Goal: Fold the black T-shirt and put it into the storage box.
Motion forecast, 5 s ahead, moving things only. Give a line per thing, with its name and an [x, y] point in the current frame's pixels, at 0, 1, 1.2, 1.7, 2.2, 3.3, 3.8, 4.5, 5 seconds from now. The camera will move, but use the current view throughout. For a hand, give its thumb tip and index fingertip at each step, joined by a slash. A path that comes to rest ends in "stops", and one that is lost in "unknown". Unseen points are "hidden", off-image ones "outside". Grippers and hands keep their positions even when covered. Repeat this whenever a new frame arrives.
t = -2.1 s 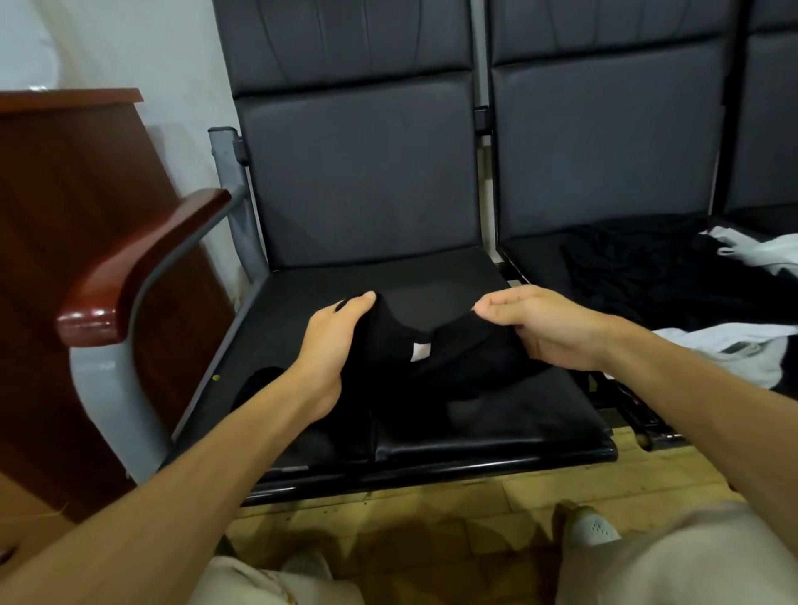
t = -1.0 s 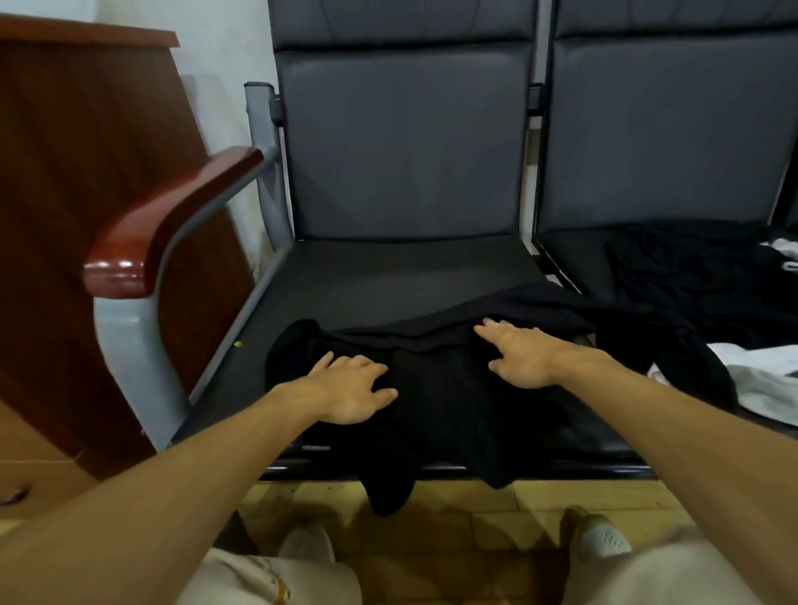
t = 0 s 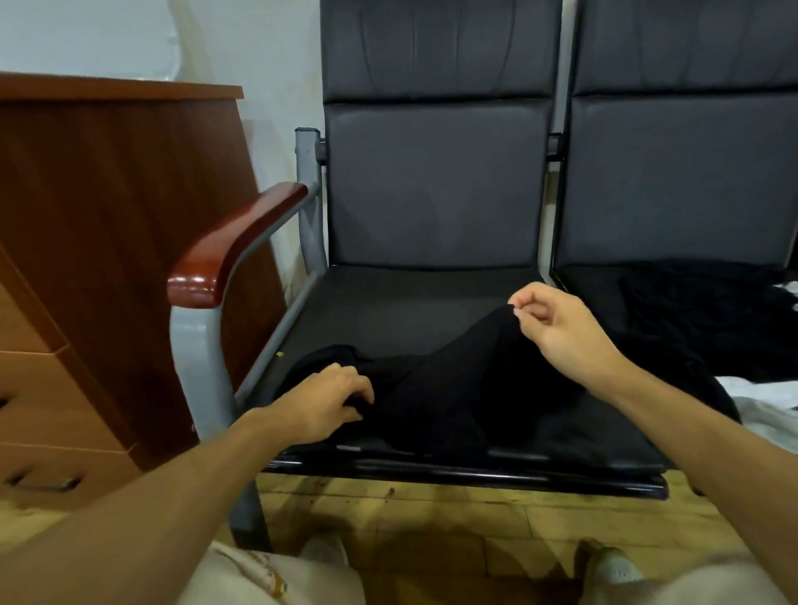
black T-shirt: [455, 387] [465, 464] [465, 458] [455, 448] [447, 437] [447, 425] [450, 426] [479, 418] [428, 415]
left hand: [361, 410]/[374, 399] [516, 450]/[512, 420] [494, 436]/[497, 431] [460, 434]/[474, 433] [396, 440]/[410, 413] [316, 360]/[338, 375] [355, 390]/[365, 366] [344, 363]/[361, 372] [301, 336]/[305, 352]
right hand: [511, 312]/[507, 316] [535, 401]/[517, 400] [524, 386]/[510, 382] [509, 374]/[502, 353] [526, 421]/[509, 421] [517, 374]/[505, 375] [510, 358]/[507, 360] [586, 334]/[564, 331] [563, 359]/[546, 353]

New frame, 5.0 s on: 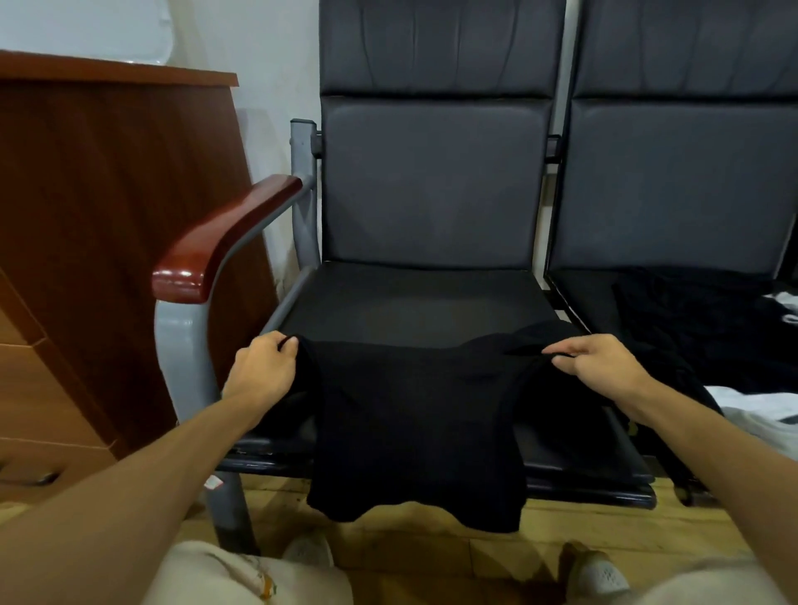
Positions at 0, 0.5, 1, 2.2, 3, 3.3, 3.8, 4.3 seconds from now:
black T-shirt: [418, 418] [427, 416] [543, 271] [473, 389] [426, 401] [416, 370] [449, 373] [440, 377]
left hand: [290, 334]/[295, 350] [327, 307]/[340, 329] outside [295, 79]/[274, 112] [339, 273]/[340, 268] [346, 253]/[342, 247] [439, 366]/[441, 341] [425, 406]/[431, 385]
right hand: [555, 364]/[539, 358] [534, 318]/[525, 333] outside [724, 81]/[674, 115] [537, 280]/[530, 274] [513, 259]/[512, 257] [489, 343]/[511, 318] [547, 359]/[559, 365]

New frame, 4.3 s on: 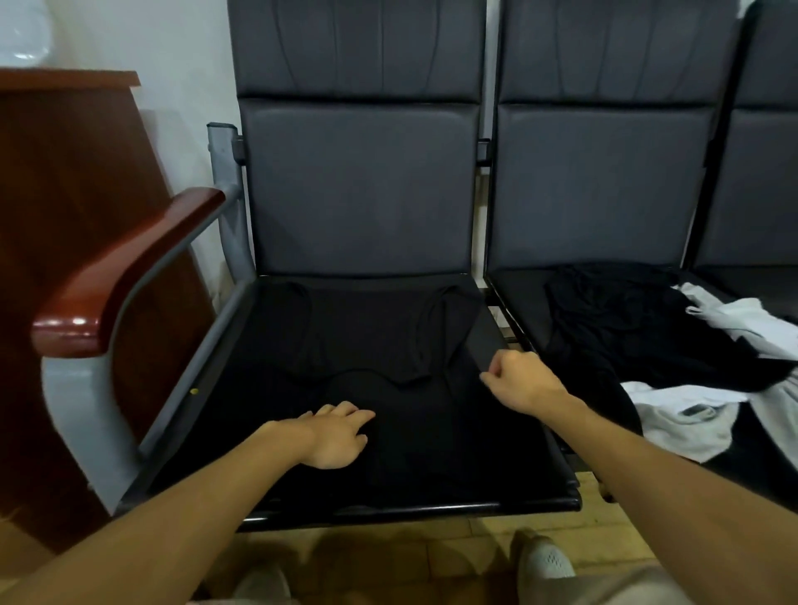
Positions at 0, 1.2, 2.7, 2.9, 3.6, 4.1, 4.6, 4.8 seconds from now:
black T-shirt: [380, 399] [379, 407] [359, 408] [368, 403] [379, 381] [368, 401] [377, 417] [375, 399]
left hand: [365, 433]/[373, 407] [342, 432]/[371, 413] [271, 448]/[267, 444] [282, 415]/[283, 414] [258, 423]/[248, 432] [290, 403]/[296, 415] [272, 381]/[283, 389] [252, 335]/[247, 361]
right hand: [482, 372]/[494, 376] [464, 391]/[465, 365] [463, 442]/[439, 447] [436, 398]/[432, 409] [504, 329]/[499, 331] [442, 374]/[460, 393] [480, 365]/[500, 393] [490, 311]/[508, 346]

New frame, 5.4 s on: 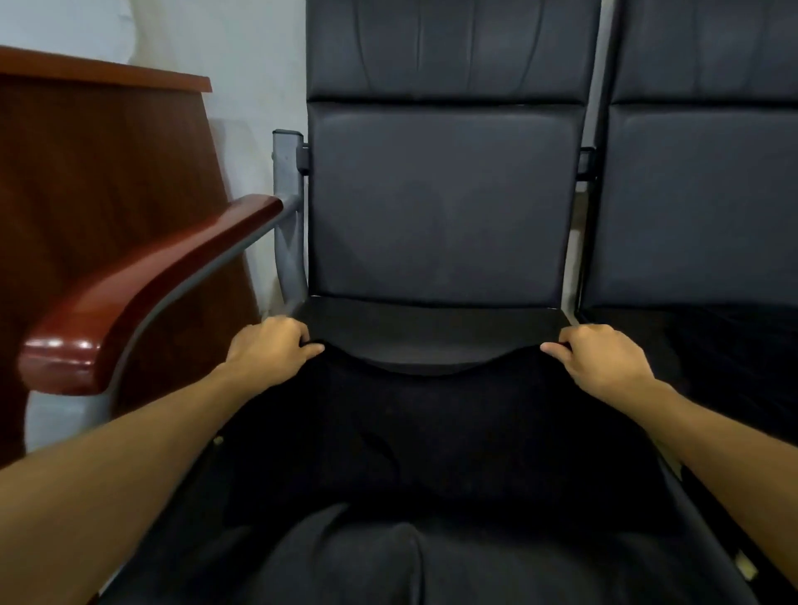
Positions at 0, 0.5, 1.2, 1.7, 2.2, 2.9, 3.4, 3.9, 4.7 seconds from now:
black T-shirt: [436, 437] [425, 437] [431, 451] [448, 534] [434, 500] [483, 514] [416, 518] [424, 520] [600, 526]
left hand: [324, 341]/[306, 348] [308, 402]/[311, 356] [292, 469]/[308, 420] [341, 496]/[349, 522] [383, 458]/[385, 405] [403, 490]/[405, 461] [270, 457]/[213, 431] [278, 426]/[268, 406] [598, 411]/[567, 363]
right hand: [542, 337]/[563, 350] [496, 417]/[492, 384] [529, 470]/[523, 478] [534, 500]/[577, 541] [477, 454]/[470, 406] [578, 487]/[591, 435] [484, 481]/[486, 439] [466, 478]/[467, 444] [755, 465]/[725, 413]

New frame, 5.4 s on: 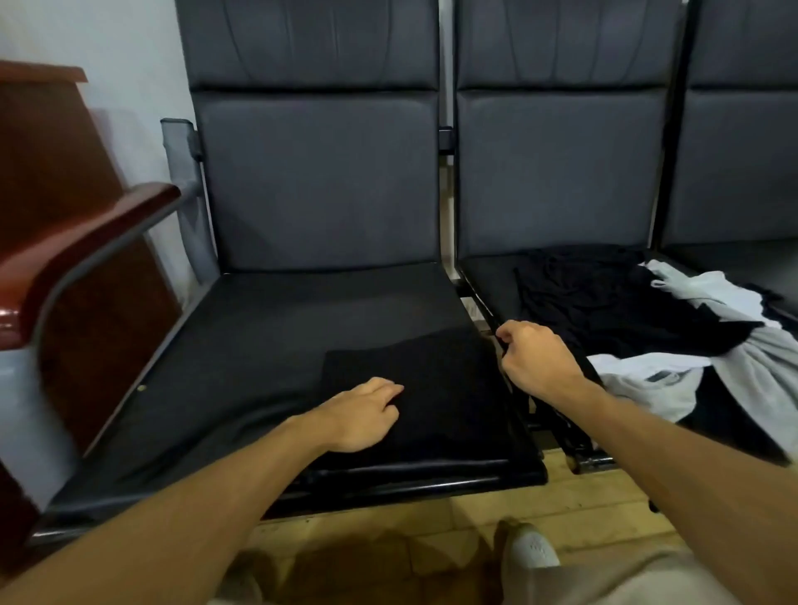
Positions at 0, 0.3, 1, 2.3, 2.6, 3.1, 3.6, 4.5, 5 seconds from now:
black T-shirt: [418, 393] [349, 407] [325, 404] outside outside outside outside hidden hidden
black T-shirt: [605, 306] [605, 306] [605, 306] [605, 306] [605, 306] [605, 306] [605, 306] [629, 295] [645, 279]
left hand: [396, 402]/[401, 381] [308, 395]/[317, 391] [249, 385]/[232, 383] outside outside outside [149, 423]/[173, 419] [509, 357]/[525, 352] [508, 324]/[495, 274]
right hand: [514, 352]/[500, 340] [422, 364]/[433, 368] [359, 370]/[381, 354] outside outside outside [285, 406]/[283, 401] [552, 356]/[565, 342] [526, 280]/[508, 278]

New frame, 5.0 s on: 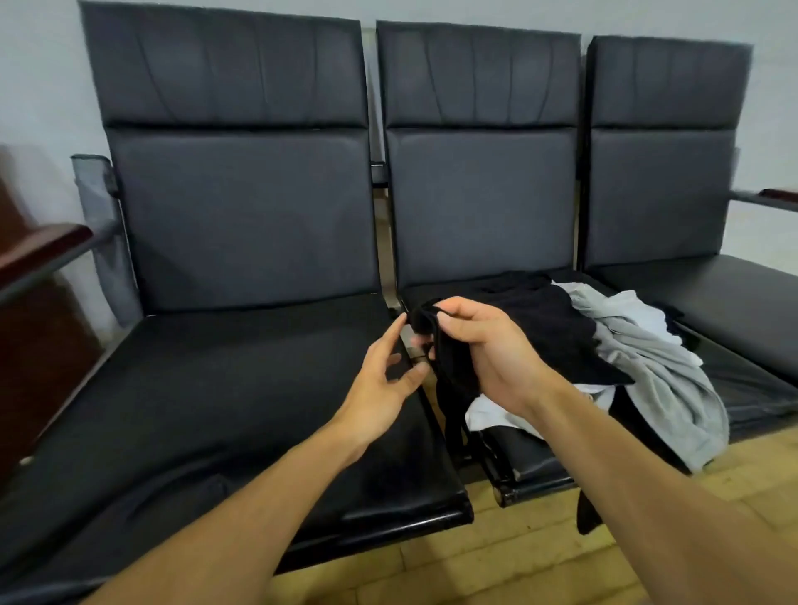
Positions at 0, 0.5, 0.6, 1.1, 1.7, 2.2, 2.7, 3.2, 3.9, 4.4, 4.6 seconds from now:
black T-shirt: [517, 327] [493, 356] [459, 360] [342, 409] [270, 431] [298, 419] [304, 434] [252, 447] [296, 425] [251, 468] [267, 470]
left hand: [427, 360]/[413, 311] [436, 379]/[454, 367] [401, 362]/[420, 359] [161, 355]/[195, 359] [157, 409]/[120, 382] [260, 433]/[272, 401] [264, 442]/[282, 429] [145, 403]/[153, 389] [315, 471]/[335, 440] [183, 451]/[221, 444] [250, 446]/[269, 443]
right hand: [436, 318]/[418, 318] [449, 332]/[424, 333] [458, 322]/[435, 316] [317, 405]/[329, 396] [276, 460]/[276, 450] [318, 344]/[305, 366] [318, 381]/[354, 394] [277, 409]/[269, 425] [370, 423]/[361, 408] [307, 431]/[304, 444] [338, 432]/[325, 422]

